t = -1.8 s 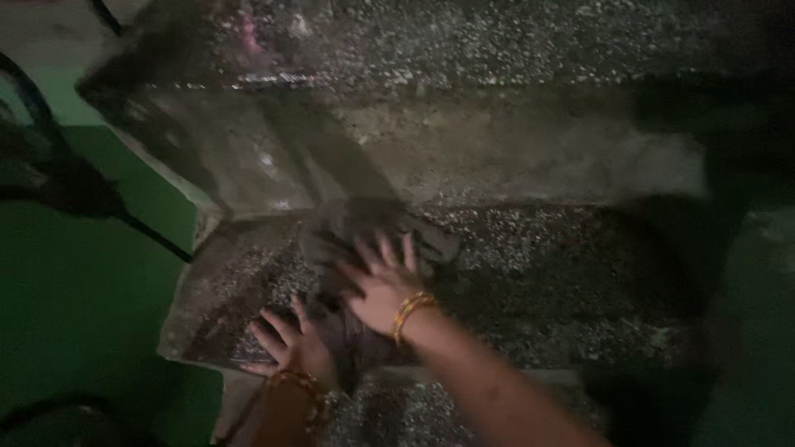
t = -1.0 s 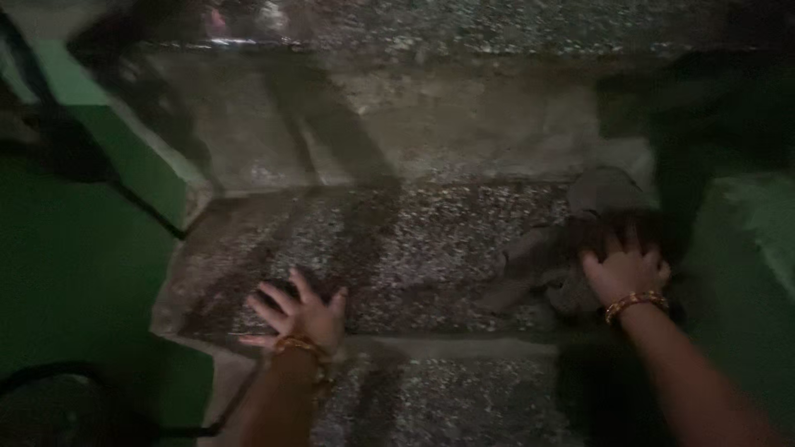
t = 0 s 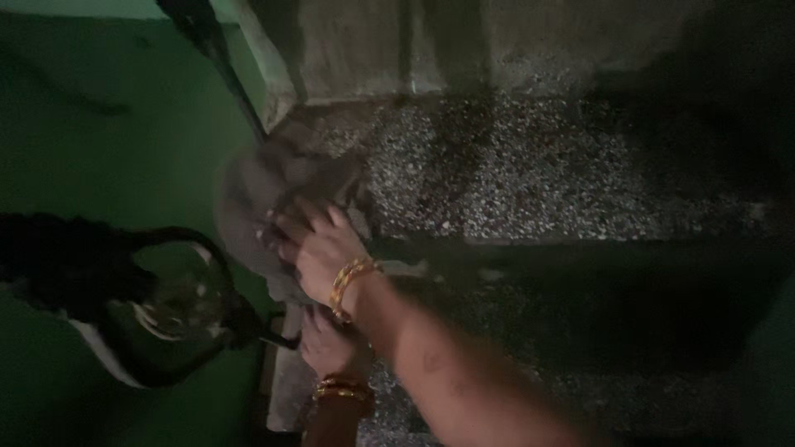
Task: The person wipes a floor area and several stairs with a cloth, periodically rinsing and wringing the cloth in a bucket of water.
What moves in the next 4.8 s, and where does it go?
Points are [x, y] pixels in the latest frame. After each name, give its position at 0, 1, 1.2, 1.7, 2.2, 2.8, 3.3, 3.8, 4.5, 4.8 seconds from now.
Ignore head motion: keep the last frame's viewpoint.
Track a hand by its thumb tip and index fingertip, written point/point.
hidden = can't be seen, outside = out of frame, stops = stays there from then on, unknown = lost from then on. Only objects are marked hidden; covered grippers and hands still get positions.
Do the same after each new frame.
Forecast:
gray cleaning cloth: [288, 209] [340, 231] [308, 278] [432, 302] [651, 312] [566, 355] [454, 359] [643, 323] [371, 343] [348, 382]
left hand: [351, 308]/[317, 297] [404, 396]/[356, 339] [403, 393]/[356, 337] [398, 401]/[362, 349] [400, 401]/[344, 347] [383, 388]/[322, 383] [383, 391]/[343, 389] [380, 396]/[355, 399] [349, 408]/[318, 398] [316, 426]/[293, 412]
right hand: [299, 269]/[276, 229] [347, 289]/[329, 279] [326, 317]/[313, 314] [462, 331]/[454, 300] [669, 341]/[682, 321] [504, 393]/[534, 356] [486, 373]/[484, 331] [635, 337]/[664, 322] [350, 388]/[351, 342] [379, 437]/[358, 405]

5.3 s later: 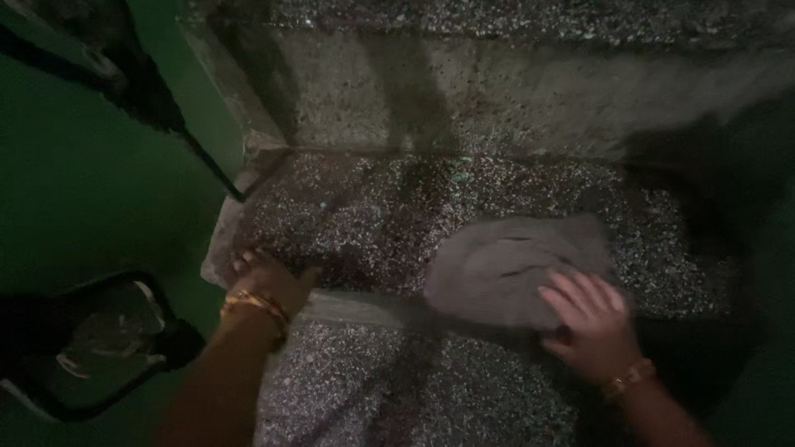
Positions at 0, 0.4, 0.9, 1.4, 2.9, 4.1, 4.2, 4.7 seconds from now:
gray cleaning cloth: [519, 271] [463, 264] [327, 240] [334, 239] [350, 270] [577, 356] [603, 363] [594, 407]
left hand: [316, 268]/[252, 243] [266, 287]/[254, 252] [261, 281]/[259, 276] [251, 278]/[252, 271] [271, 272]/[274, 262] [300, 298]/[263, 255] [318, 335]/[279, 302] [358, 405]/[308, 383]
right hand: [539, 343]/[532, 287] [428, 332]/[429, 275] [304, 316]/[297, 260] [306, 313]/[294, 258] [326, 339]/[315, 315] [570, 373]/[590, 357] [609, 388]/[633, 377] [570, 437]/[592, 413]

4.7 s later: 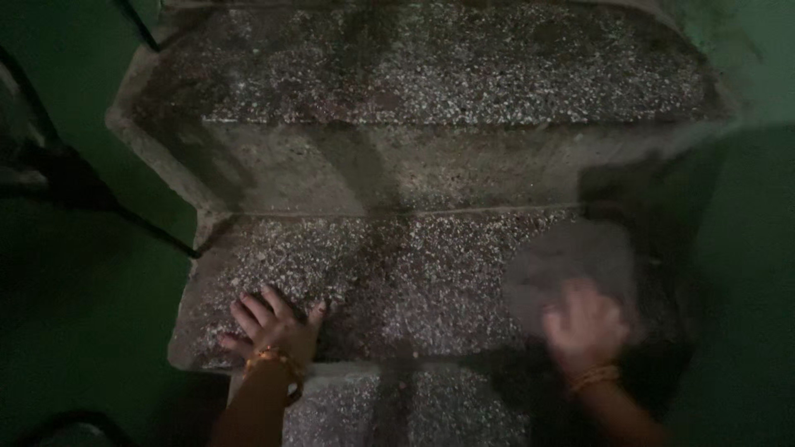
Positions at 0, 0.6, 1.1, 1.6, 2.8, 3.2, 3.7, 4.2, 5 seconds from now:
gray cleaning cloth: [571, 279] [362, 306] [480, 290] [355, 264] [450, 268] [358, 281] [361, 279] [279, 296] [261, 419]
left hand: [322, 306]/[263, 292] [309, 315]/[267, 295] [322, 307]/[269, 291] [317, 317]/[270, 293] [325, 308]/[272, 287] [308, 336]/[263, 303] outside/[273, 429] outside/[278, 426] outside/[286, 427]
right hand: [551, 315]/[571, 287] [381, 314]/[382, 295] [524, 235]/[551, 225] [315, 297]/[316, 262] [401, 299]/[424, 266] [333, 310]/[351, 274] [336, 292]/[356, 254] [226, 354]/[256, 296] outside/[266, 428]

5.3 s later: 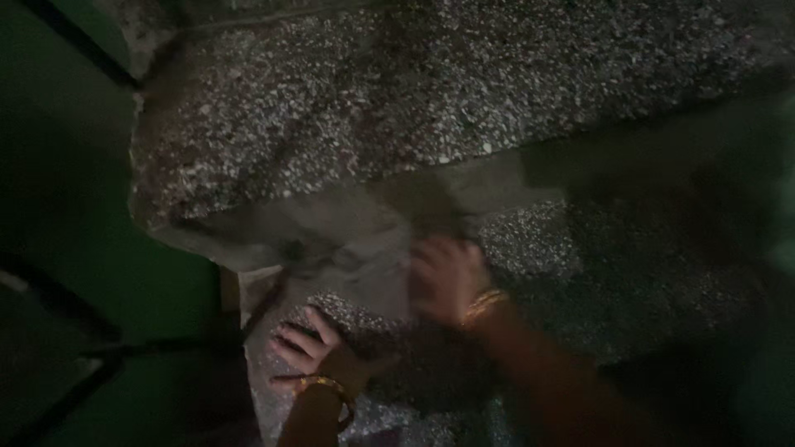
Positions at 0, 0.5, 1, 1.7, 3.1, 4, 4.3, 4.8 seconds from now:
gray cleaning cloth: [379, 271] [629, 224] [656, 266] [478, 352] [520, 286] [466, 334] [440, 350] [431, 355]
left hand: [394, 353]/[307, 312] [386, 343]/[296, 319] [376, 349]/[318, 354] [359, 354]/[313, 352] [352, 355]/[311, 352] [358, 358]/[314, 353] [369, 363]/[317, 359] outside
right hand: [420, 308]/[414, 262] [630, 254]/[666, 219] [612, 339]/[642, 297] [520, 324]/[512, 294] [564, 277]/[556, 241] [458, 356]/[463, 309] [433, 374]/[437, 328] [425, 356]/[435, 311]

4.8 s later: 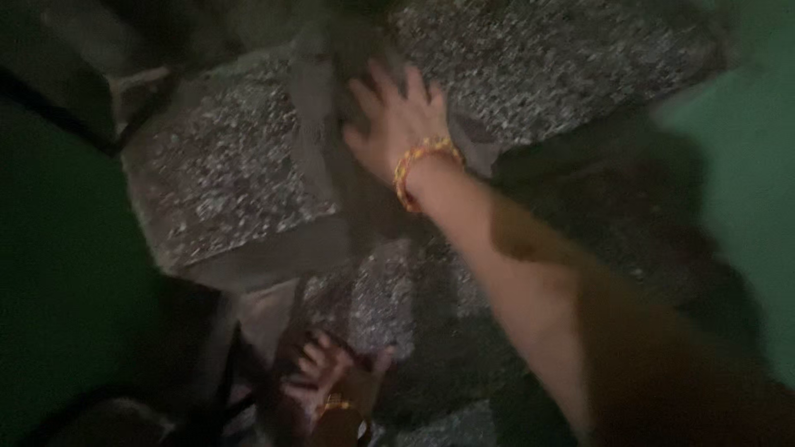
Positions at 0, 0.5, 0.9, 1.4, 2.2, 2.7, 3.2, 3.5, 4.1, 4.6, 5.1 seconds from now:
gray cleaning cloth: [360, 137] [216, 182] [216, 260] [324, 312] [652, 242] [430, 337] [409, 353] [400, 346] [496, 273] [480, 272] [455, 279]
left hand: [392, 351]/[317, 339] [368, 360]/[317, 335] [348, 357]/[307, 339] [392, 368]/[328, 338] [400, 367]/[316, 326] [384, 343]/[319, 321] [336, 378]/[298, 368] [332, 387]/[304, 377] [331, 390]/[307, 379] [342, 390]/[307, 382] [330, 394]/[304, 381]
right hand: [351, 132]/[358, 77] [184, 223]/[186, 156] [217, 314]/[183, 319] [351, 334]/[334, 310] [667, 263]/[680, 235] [434, 388]/[433, 333] [407, 392]/[404, 340] [403, 390]/[396, 339] [499, 294]/[509, 255] [456, 283]/[475, 248] [434, 290]/[449, 253]

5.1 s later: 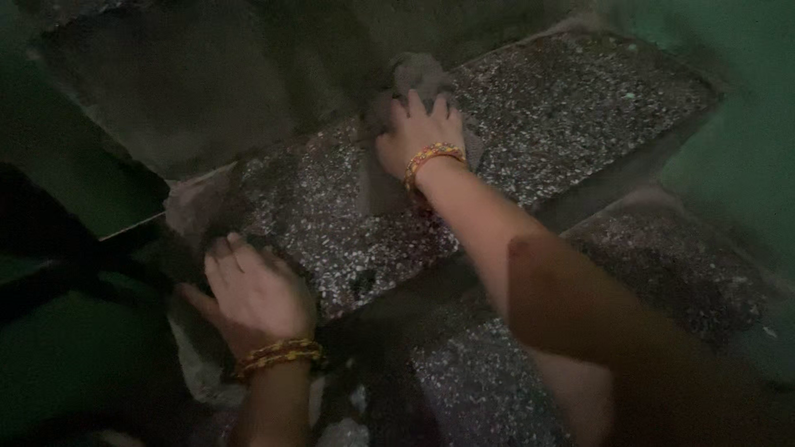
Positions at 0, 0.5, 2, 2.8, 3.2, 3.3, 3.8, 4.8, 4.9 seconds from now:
gray cleaning cloth: [410, 124] [398, 149] [450, 250] [348, 310] [352, 366] [358, 363] [452, 321] [616, 263] [562, 284]
left hand: [265, 254]/[230, 236] [271, 260]/[242, 234] [291, 287]/[217, 269] [266, 272]/[248, 243] [302, 278]/[233, 262] [310, 282]/[233, 263] [323, 289]/[235, 267] [335, 292]/[239, 263] [337, 293]/[243, 266]
right hand: [387, 136]/[398, 96] [376, 152]/[381, 122] [477, 272]/[464, 203] [357, 366]/[339, 339] [314, 431]/[300, 413] [338, 421]/[330, 405] [488, 333]/[478, 312] [621, 289]/[620, 263] [577, 317]/[570, 285]

